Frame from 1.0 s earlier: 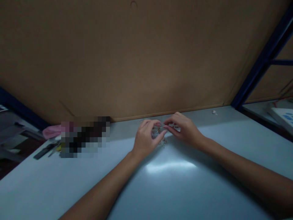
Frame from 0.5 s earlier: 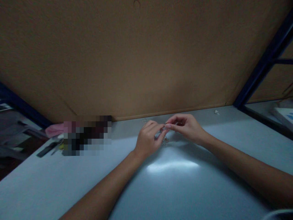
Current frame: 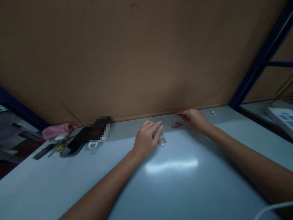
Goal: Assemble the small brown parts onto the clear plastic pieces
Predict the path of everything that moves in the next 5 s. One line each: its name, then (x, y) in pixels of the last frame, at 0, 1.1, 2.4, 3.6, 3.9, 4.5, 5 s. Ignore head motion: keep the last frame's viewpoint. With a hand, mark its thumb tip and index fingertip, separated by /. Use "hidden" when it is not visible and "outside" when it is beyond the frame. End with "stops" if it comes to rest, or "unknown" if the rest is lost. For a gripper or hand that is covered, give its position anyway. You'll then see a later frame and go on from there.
left hand: (162, 129)/(164, 123) (164, 130)/(165, 126) (134, 120)/(132, 121) (163, 129)/(162, 127) (157, 126)/(159, 121) (152, 124)/(155, 122) (154, 126)/(156, 124)
right hand: (181, 116)/(175, 115) (169, 129)/(162, 125) (169, 127)/(166, 129) (165, 128)/(162, 127) (167, 127)/(163, 127) (168, 130)/(164, 131) (167, 130)/(165, 131)

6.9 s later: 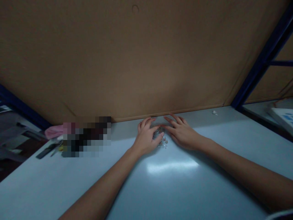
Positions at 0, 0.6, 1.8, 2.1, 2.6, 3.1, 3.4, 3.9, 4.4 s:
small clear plastic piece: hidden hidden (155, 122) (151, 120) (154, 121) (155, 121) (160, 126) (138, 124) (139, 125)
left hand: (163, 134)/(163, 127) (156, 127)/(160, 127) (155, 123)/(154, 124) (150, 121)/(150, 121) (153, 122)/(153, 123) (155, 123)/(154, 123) (161, 127)/(160, 127) (138, 124)/(137, 123) (138, 124)/(138, 123)
right hand: (169, 133)/(162, 127) (169, 131)/(167, 131) (170, 124)/(167, 124) (175, 117)/(173, 116) (177, 120)/(173, 118) (178, 121)/(173, 120) (172, 125)/(166, 125) (172, 127)/(167, 129) (171, 128)/(167, 130)

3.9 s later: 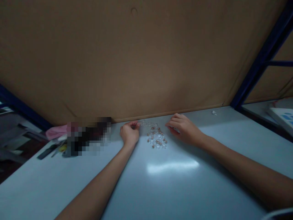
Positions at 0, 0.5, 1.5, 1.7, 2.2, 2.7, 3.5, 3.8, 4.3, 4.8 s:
small clear plastic piece: hidden hidden hidden hidden (165, 141) (166, 137) (163, 127) (161, 126) stops
left hand: (138, 124)/(137, 123) (138, 125)/(138, 123) (136, 122)/(135, 119) (142, 121)/(142, 118) (150, 123)/(152, 123) (154, 124)/(155, 124) (163, 130)/(164, 128) (161, 128)/(161, 127) stops
right hand: (171, 127)/(167, 129) (170, 128)/(167, 131) (171, 132)/(163, 131) (171, 135)/(163, 135) (169, 143)/(167, 142) (168, 138)/(167, 138) (167, 128)/(164, 127) (171, 122)/(168, 122) (181, 116)/(177, 114) (174, 125)/(171, 126)

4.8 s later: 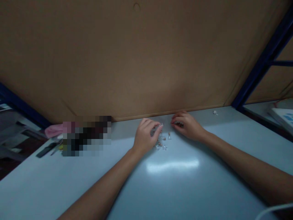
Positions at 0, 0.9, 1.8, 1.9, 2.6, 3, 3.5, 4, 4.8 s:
small clear plastic piece: (162, 125) (163, 127) hidden hidden (138, 122) hidden hidden hidden hidden
small clear plastic piece: (169, 137) (169, 137) (169, 137) (169, 137) (169, 137) (169, 135) (168, 134) (166, 129) (159, 123)
left hand: (162, 128)/(162, 127) (164, 131)/(164, 128) (138, 116)/(137, 117) (135, 118)/(134, 119) (138, 122)/(138, 122) (141, 117)/(142, 117) (161, 129)/(163, 130) (165, 131)/(165, 128) (160, 126)/(160, 125)
right hand: (175, 125)/(172, 125) (172, 126)/(168, 126) (170, 126)/(166, 127) (170, 126)/(166, 127) (171, 129)/(169, 130) (170, 138)/(170, 135) (170, 135)/(169, 135) (171, 129)/(169, 130) (174, 122)/(173, 122)

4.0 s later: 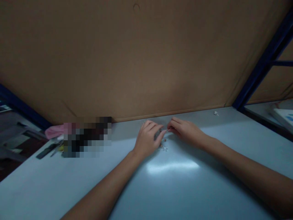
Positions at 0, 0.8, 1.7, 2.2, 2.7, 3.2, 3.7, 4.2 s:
small clear plastic piece: (167, 130) (159, 124) (162, 126) (163, 127) (137, 123) (138, 124) hidden hidden
left hand: (166, 132)/(165, 129) (160, 127)/(161, 126) (162, 129)/(163, 128) (163, 130)/(164, 128) (136, 122)/(136, 123) (138, 123)/(137, 123) (134, 122)/(135, 119) (147, 131)/(148, 133)
right hand: (171, 130)/(170, 130) (174, 123)/(173, 123) (177, 123)/(175, 123) (178, 122)/(174, 120) (177, 122)/(173, 122) (175, 124)/(173, 125) stops

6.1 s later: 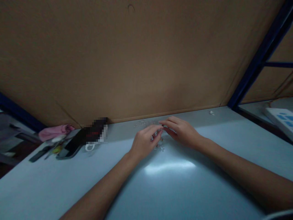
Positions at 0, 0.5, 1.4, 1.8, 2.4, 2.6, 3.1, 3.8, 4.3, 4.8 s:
small clear plastic piece: (163, 127) (161, 126) hidden hidden (134, 124) hidden hidden hidden hidden hidden
left hand: (161, 133)/(164, 130) (160, 130)/(160, 123) (141, 120)/(142, 116) (130, 122)/(128, 120) (133, 124)/(133, 123) (134, 124)/(134, 123) (147, 125)/(149, 125) (155, 127)/(155, 130) (160, 133)/(161, 131) (161, 132)/(161, 130)
right hand: (166, 128)/(159, 125) (166, 127)/(162, 127) (170, 124)/(170, 127) (170, 125)/(168, 125) (169, 128)/(167, 130) (170, 128)/(167, 130) (170, 128)/(167, 128) (164, 139)/(164, 141) (163, 132)/(162, 133) (164, 130)/(163, 131)

